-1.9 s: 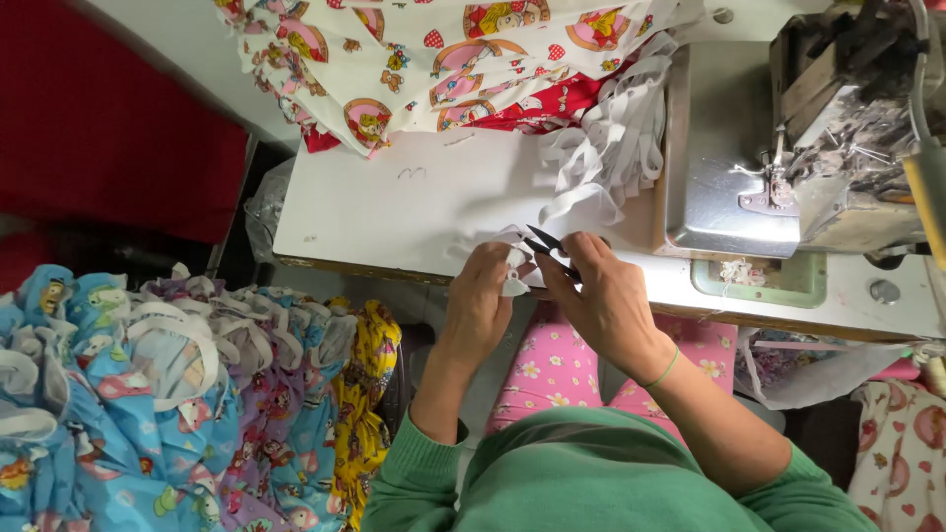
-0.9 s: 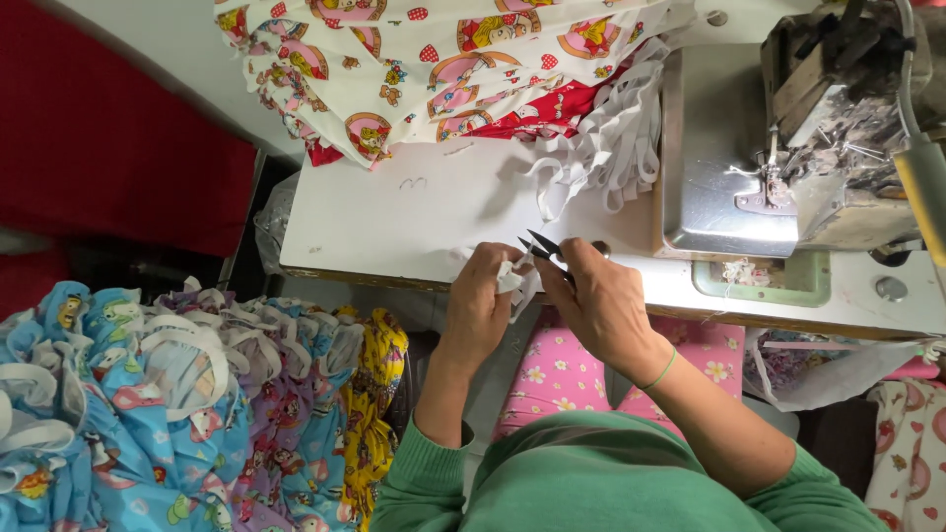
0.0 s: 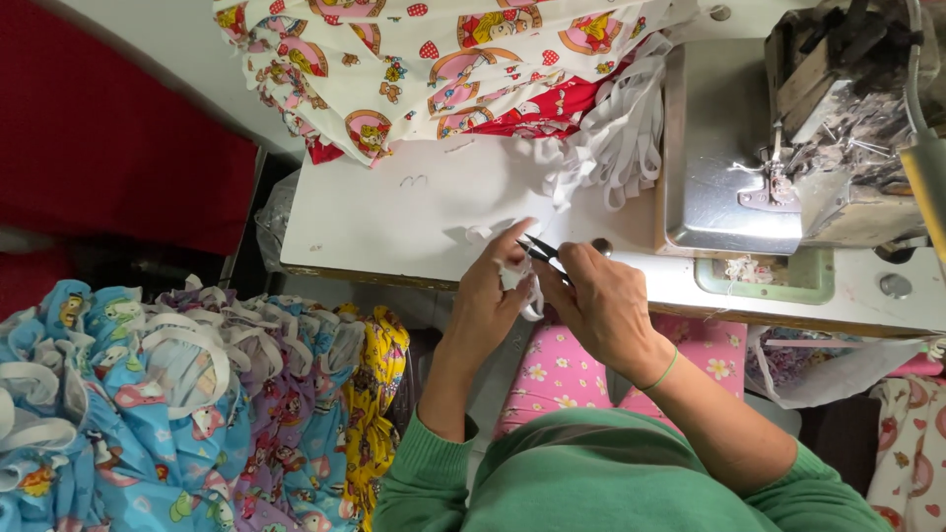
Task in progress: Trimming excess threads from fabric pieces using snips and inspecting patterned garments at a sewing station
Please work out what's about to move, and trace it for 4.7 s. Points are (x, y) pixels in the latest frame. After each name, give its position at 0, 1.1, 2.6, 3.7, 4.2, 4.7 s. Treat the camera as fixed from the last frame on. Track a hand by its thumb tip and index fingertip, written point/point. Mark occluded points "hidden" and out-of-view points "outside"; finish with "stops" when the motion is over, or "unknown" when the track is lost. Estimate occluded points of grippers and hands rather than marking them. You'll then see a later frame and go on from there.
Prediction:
blue-handled thread snips: (547, 256) (568, 256) (546, 251) (553, 252) (528, 260) (535, 263)
bunch of white elastic loops: (516, 275) (504, 271) (502, 270) stops
left hand: (529, 277)/(525, 221) (524, 260)/(521, 252) (535, 272)/(520, 232) (526, 260)/(523, 245) (525, 271)/(515, 236) (523, 258)/(519, 242)
right hand: (539, 271)/(562, 271) (558, 271)/(580, 267) (540, 266)/(559, 264) (552, 274)/(564, 278) (524, 280)/(544, 274) (535, 283)/(552, 288)

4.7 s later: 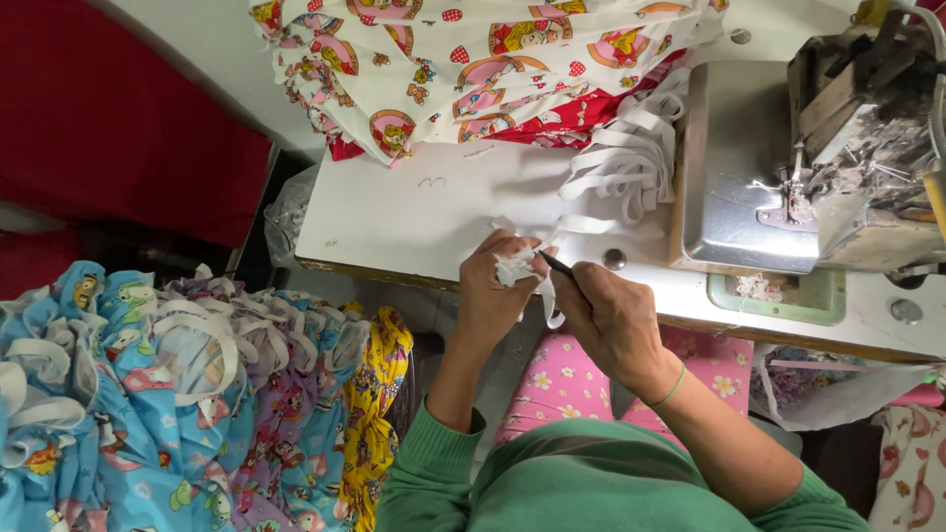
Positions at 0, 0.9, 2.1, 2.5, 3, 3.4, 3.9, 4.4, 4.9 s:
blue-handled thread snips: (557, 266) (554, 260) (559, 260) (585, 250) (570, 257) (596, 250) (581, 250) stops
bunch of white elastic loops: (519, 269) (513, 283) (520, 271) (516, 274) (531, 273) (521, 274) (544, 274) (543, 280) (549, 283)
left hand: (545, 261)/(543, 244) (527, 291)/(526, 266) (552, 277)/(558, 235) (540, 257)/(533, 252) (564, 270)/(559, 253) (551, 260)/(549, 253) (568, 270)/(565, 247) (580, 270)/(587, 246) (581, 272)/(590, 248)
right hand: (556, 285)/(572, 292) (543, 275)/(570, 274) (548, 274)/(572, 277) (572, 259)/(596, 262) (559, 268)/(583, 274) (582, 263)/(611, 269) (566, 264)/(592, 260) (567, 261)/(591, 261) (568, 257)/(594, 262)

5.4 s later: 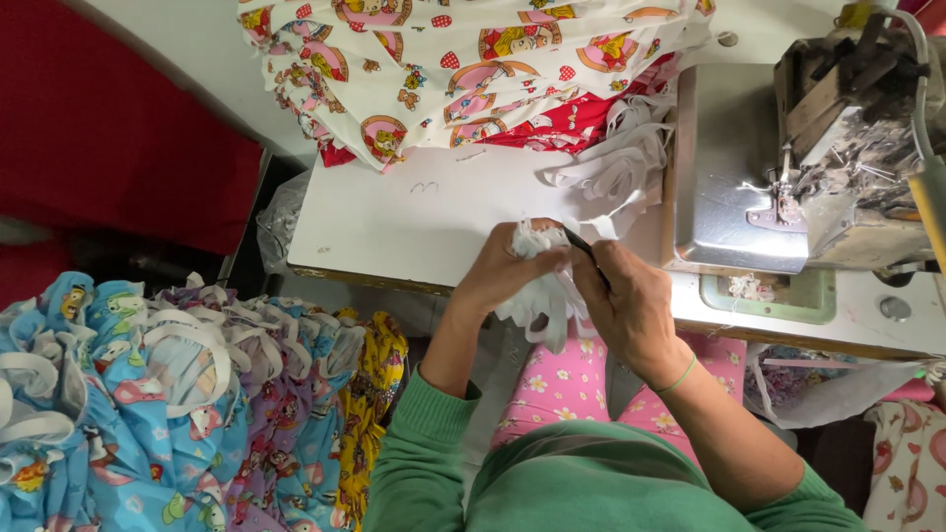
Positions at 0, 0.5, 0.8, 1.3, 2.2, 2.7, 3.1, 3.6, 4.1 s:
blue-handled thread snips: (582, 247) (581, 227) (627, 246) outside outside outside (870, 326) (751, 296) (924, 281)
bunch of white elastic loops: (540, 281) (530, 271) (538, 271) outside outside outside outside stops
left hand: (570, 259)/(568, 254) (550, 253)/(559, 243) (558, 259)/(558, 246) outside outside (862, 424)/(883, 415) (699, 347)/(712, 340) (606, 245)/(616, 226) (819, 165)/(902, 113)
right hand: (577, 260)/(592, 273) (572, 238)/(592, 248) (615, 254)/(635, 264) outside outside outside unknown

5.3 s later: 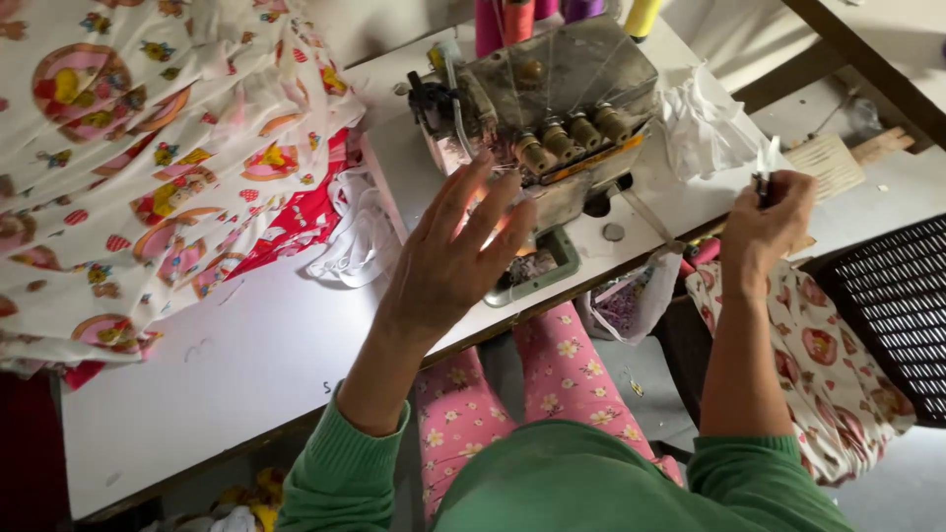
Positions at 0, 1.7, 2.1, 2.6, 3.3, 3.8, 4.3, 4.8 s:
blue-handled thread snips: (764, 177) (665, 201) stops
cream cartoon-print garment: (133, 111) outside (2, 199) (238, 406) (100, 516) outside outside (98, 366)
left hand: (518, 217)/(529, 204) outside outside outside outside unknown
right hand: (757, 193)/(771, 183) (513, 385)/(528, 383) (418, 423)/(402, 391) (256, 389)/(245, 337) (327, 424)/(293, 343) (55, 523)/(35, 506) unknown

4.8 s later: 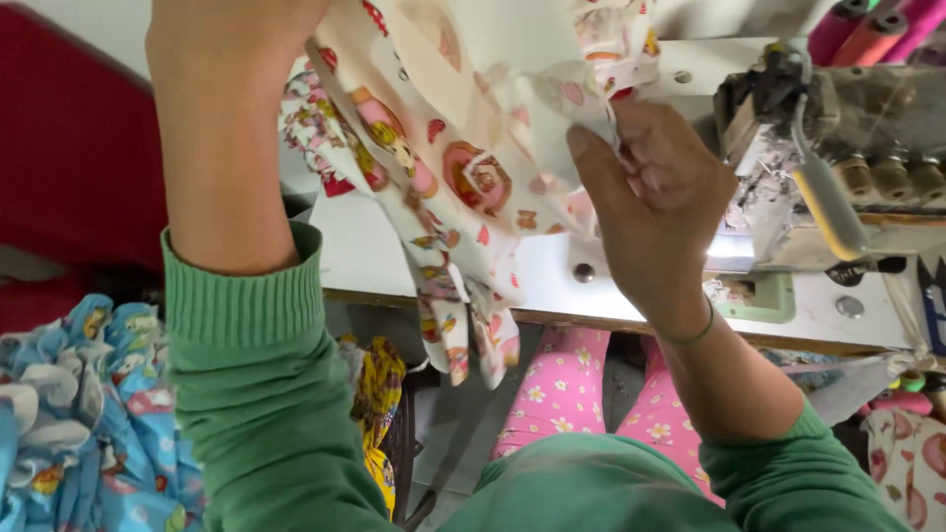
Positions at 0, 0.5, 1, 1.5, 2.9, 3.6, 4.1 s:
cream cartoon-print garment: (466, 163) (621, 273) (683, 259) (705, 246) (667, 236) (667, 236) (665, 225)
single white elastic loop: hidden hidden hidden hidden (805, 313) (742, 317) (725, 316)
left hand: (514, 2)/(496, 27) (690, 121)/(690, 123) (728, 170)/(734, 162) (723, 180)/(734, 162) (808, 337)/(808, 303) (735, 332)/(735, 313) (695, 299)/(710, 289)
right hand: (580, 142)/(585, 139) (718, 292)/(733, 290) (785, 275)/(781, 261) (828, 290)/(841, 270) (825, 323)/(824, 325) (743, 334)/(745, 322) (777, 320)/(796, 314)

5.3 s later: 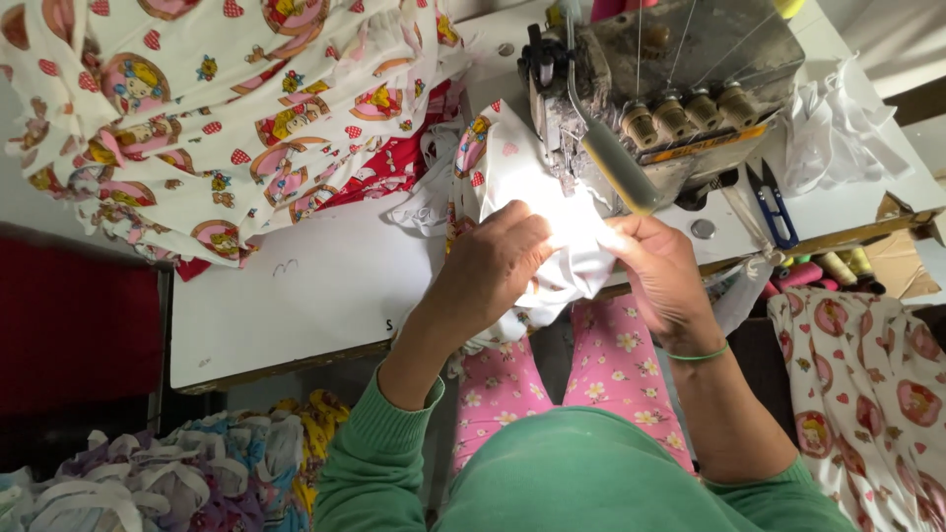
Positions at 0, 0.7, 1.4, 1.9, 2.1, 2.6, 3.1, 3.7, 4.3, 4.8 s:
cream cartoon-print garment: (525, 229) (518, 235) (512, 246) (524, 241) (526, 245) (529, 240) (536, 230) (526, 227) (515, 227) (505, 236)
single white elastic loop: (579, 236) (561, 249) (545, 260) (556, 272) (559, 257) (560, 255) (562, 241) (562, 234) (553, 224) (545, 216)
left hand: (552, 245)/(544, 251) (528, 224)/(509, 238) (527, 200)/(540, 211) (523, 214)/(535, 218) (516, 187)/(532, 182) (517, 187)/(527, 183) (525, 177)/(535, 152) (531, 148)/(532, 153) (530, 133)/(531, 125) (512, 195)/(515, 173)
right hand: (597, 235)/(605, 241) (591, 257)/(599, 255) (562, 250)/(572, 267) (581, 269)/(584, 288) (589, 268)/(592, 288) (589, 267)/(606, 284) (603, 260)/(635, 276) (588, 256)/(615, 273) (572, 241)/(603, 261) (559, 230)/(572, 216)

